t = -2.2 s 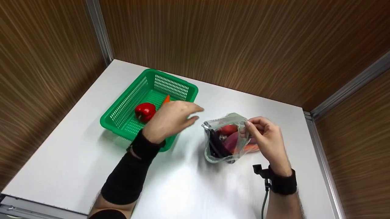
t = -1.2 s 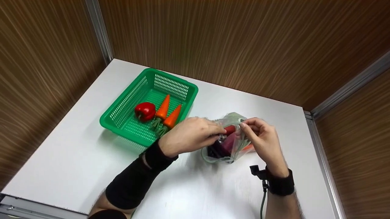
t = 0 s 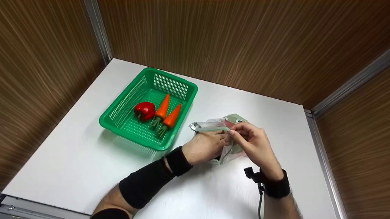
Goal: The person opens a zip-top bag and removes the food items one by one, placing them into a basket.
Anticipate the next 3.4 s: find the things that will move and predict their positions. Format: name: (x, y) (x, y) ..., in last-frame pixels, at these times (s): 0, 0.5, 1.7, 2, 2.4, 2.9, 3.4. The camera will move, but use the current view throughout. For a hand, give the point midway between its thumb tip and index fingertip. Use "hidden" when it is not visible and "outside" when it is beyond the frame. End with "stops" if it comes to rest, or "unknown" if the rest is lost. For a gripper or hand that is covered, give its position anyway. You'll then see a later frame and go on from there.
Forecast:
dark purple eggplant: hidden hidden (221, 152) (220, 152) (218, 148) (210, 139) (194, 118)

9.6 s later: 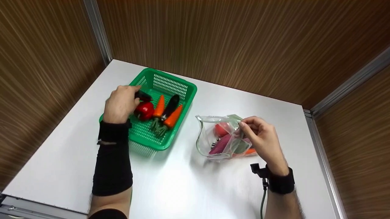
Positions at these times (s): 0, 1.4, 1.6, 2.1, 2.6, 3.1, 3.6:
curved purple sweet potato: (221, 144) (221, 144) (221, 144) (222, 141) (220, 134) (215, 133) (206, 112)
left hand: (144, 91) (222, 138) (223, 145) (218, 153) (213, 144) (204, 132) (185, 112)

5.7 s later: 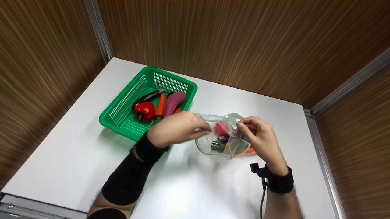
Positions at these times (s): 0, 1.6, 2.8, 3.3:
large orange carrot with green top: (236, 149) (226, 147) (222, 137) (211, 126)

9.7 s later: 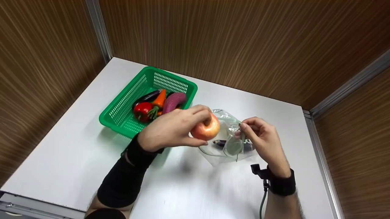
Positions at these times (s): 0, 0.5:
red-yellow apple: (205, 127) (177, 103)
left hand: (211, 132) (185, 106)

